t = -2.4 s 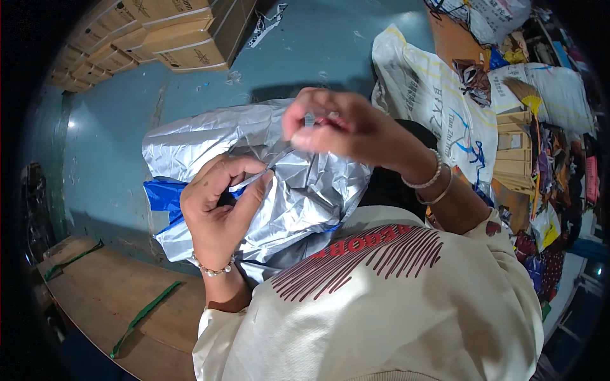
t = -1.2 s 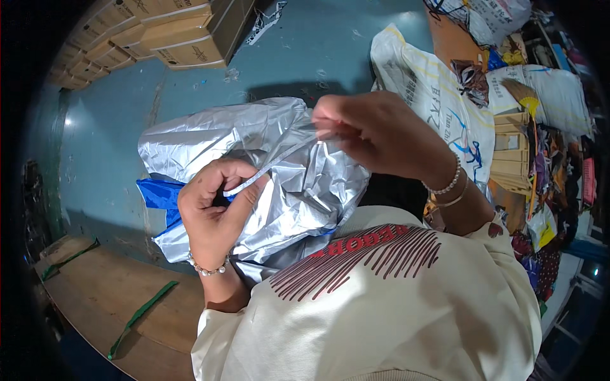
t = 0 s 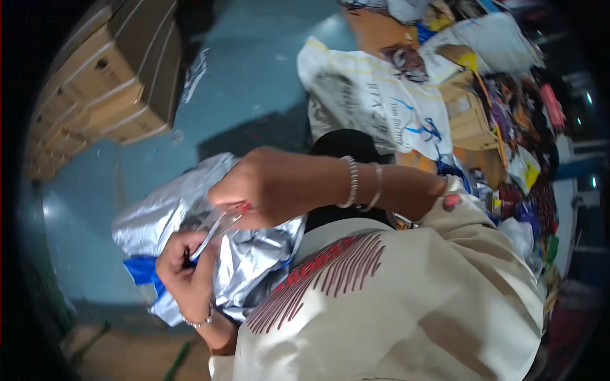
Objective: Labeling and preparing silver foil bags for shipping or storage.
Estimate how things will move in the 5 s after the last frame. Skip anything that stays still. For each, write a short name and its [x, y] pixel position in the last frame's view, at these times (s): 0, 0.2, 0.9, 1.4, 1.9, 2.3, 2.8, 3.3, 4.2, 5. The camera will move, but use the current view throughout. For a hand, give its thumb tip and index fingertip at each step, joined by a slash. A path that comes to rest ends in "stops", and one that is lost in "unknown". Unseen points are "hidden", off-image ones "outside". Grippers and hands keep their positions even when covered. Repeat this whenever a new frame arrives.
red-handled thread snips: [240, 209] [231, 198] [244, 217] [252, 219] [269, 167] [256, 137] [245, 155] [257, 212] [247, 200] [255, 190]
left hand: [213, 243]/[206, 243] [215, 242]/[206, 241] [220, 241]/[213, 237] [227, 240]/[221, 233] [215, 250]/[209, 247] [213, 255]/[208, 253] [216, 252]/[210, 251] [216, 250]/[211, 249] unknown
right hand: [242, 214]/[252, 201] [225, 210]/[245, 197] [248, 217]/[239, 210] [265, 211]/[249, 205] [261, 182]/[247, 175] [242, 179]/[238, 172] [230, 189]/[221, 182] [239, 213]/[229, 211] [236, 213]/[227, 208] [247, 207]/[247, 205]

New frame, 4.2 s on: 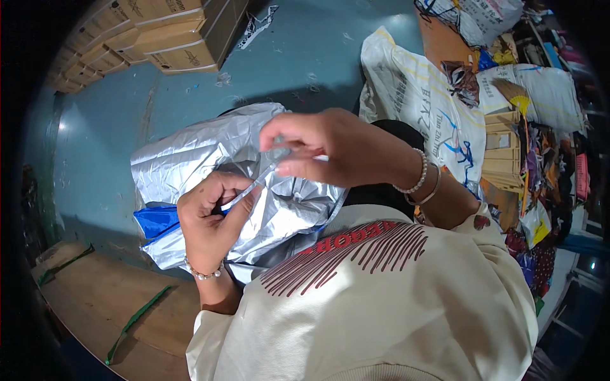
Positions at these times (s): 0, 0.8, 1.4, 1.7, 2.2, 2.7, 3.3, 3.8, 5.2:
red-handled thread snips: [310, 152] [320, 145] [321, 142] [308, 158] [313, 151] [318, 143] [419, 96] [317, 140] [332, 140]
right hand: [292, 162]/[286, 154] [306, 159]/[305, 158] [296, 152]/[293, 146] [299, 161]/[288, 153] [290, 159]/[289, 157] [299, 143]/[297, 139] [400, 68]/[397, 69] [303, 146]/[294, 140] [322, 141]/[319, 129]

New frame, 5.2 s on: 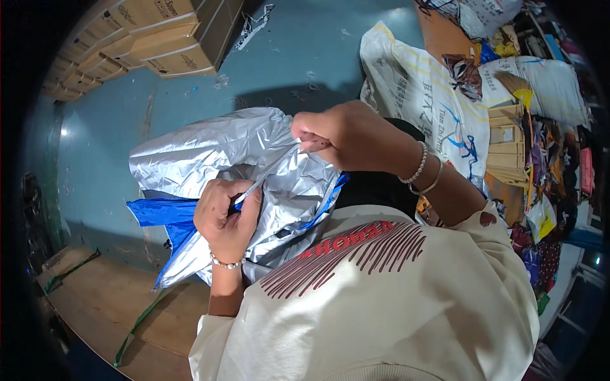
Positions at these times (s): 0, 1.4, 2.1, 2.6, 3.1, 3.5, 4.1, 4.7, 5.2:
silver and blue foil-like fabric: [246, 186] [237, 183] [230, 188] [251, 191] [245, 188] [243, 183] stops
red-handled thread snips: [326, 143] [319, 117] [326, 137] [337, 126] [347, 114] [336, 115] [318, 136] [334, 128] [322, 139]
left hand: [255, 190]/[249, 190] [251, 181]/[247, 180] [256, 187]/[248, 179] [299, 166]/[289, 154] [290, 157]/[280, 149] stops
right hand: [316, 145]/[312, 132] [295, 141]/[303, 140] [309, 143]/[312, 140] [325, 141]/[325, 137] [318, 103]/[316, 103] [313, 116]/[311, 116] [302, 145]/[297, 140] [307, 126]/[301, 132] [319, 140]/[315, 131]

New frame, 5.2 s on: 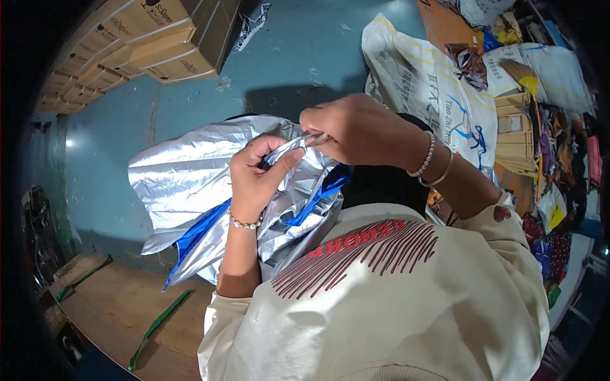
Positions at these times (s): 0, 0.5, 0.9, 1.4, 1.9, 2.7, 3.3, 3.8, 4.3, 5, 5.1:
red-handled thread snips: [326, 138] [333, 123] [341, 122] [347, 116] [325, 156] [324, 153] [328, 152] [330, 155] [345, 126] [353, 133] [352, 130]
left hand: [297, 157]/[289, 150] [297, 155]/[292, 145] [298, 155]/[292, 144] [285, 157]/[283, 146] [283, 160]/[281, 147] [282, 162]/[281, 147] [283, 158]/[284, 142] [281, 158]/[285, 144] [292, 161]/[290, 152] [296, 164]/[287, 160] [298, 165]/[289, 161]
right hand: [324, 140]/[319, 131] [318, 130]/[314, 130] [313, 124]/[308, 126] [333, 115]/[321, 102] [322, 156]/[307, 133] [319, 153]/[307, 130] [325, 154]/[312, 131] [321, 150]/[311, 126] [321, 141]/[308, 131] [322, 133]/[317, 138] [322, 133]/[317, 137]

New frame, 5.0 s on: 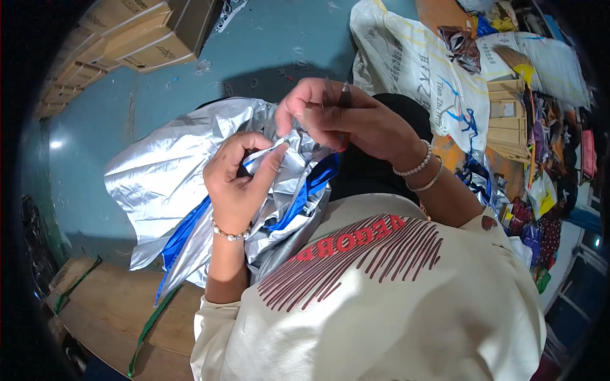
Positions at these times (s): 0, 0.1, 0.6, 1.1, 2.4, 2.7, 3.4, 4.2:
silver and blue foil-like fabric: [227, 183] [227, 183] [227, 185] [227, 188] [251, 180] [253, 177] [263, 186] [246, 189]
red-handled thread snips: [344, 118] [343, 114] [327, 121] [324, 127] [378, 114] [332, 140] [338, 141] [343, 209]
left hand: [279, 153]/[269, 149] [281, 153]/[271, 150] [286, 150]/[275, 148] [286, 150]/[275, 149] [288, 150]/[284, 145] [287, 153]/[283, 148] [281, 172]/[267, 150] [240, 178]/[241, 157]
right hand: [308, 119]/[302, 124] [308, 119]/[303, 123] [305, 141]/[294, 121] [321, 126]/[317, 117] [344, 103]/[334, 109] [315, 137]/[312, 131] [330, 145]/[321, 136] [337, 206]/[313, 207]

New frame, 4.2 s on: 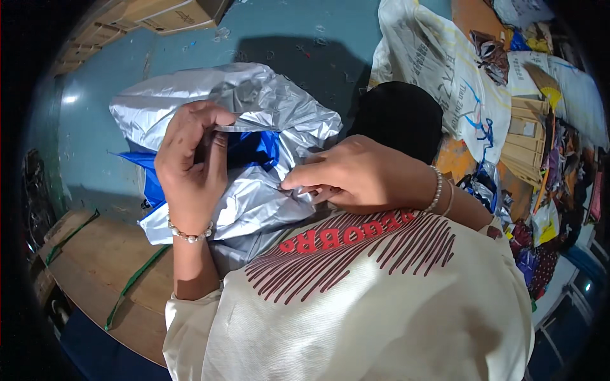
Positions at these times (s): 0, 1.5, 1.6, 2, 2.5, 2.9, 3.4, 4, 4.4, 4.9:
red-handled thread snips: [329, 190] [323, 105] [322, 106] [317, 109] [312, 111] [316, 122] [328, 84] [315, 146] [326, 112] [324, 146]
left hand: [228, 143]/[229, 121] [249, 140]/[231, 141] [249, 141]/[232, 141] [243, 138]/[224, 143] [252, 133]/[229, 142] [242, 125]/[245, 102] [250, 141]/[248, 122] [258, 139]/[252, 124] stops
right hand: [325, 187]/[297, 183] [281, 105]/[271, 116] [281, 108]/[271, 119] [366, 76]/[359, 74] [300, 114]/[294, 111] [307, 120]/[306, 115] [312, 91]/[300, 81] [291, 143]/[282, 132] [298, 106]/[288, 98] [293, 139]/[283, 131]

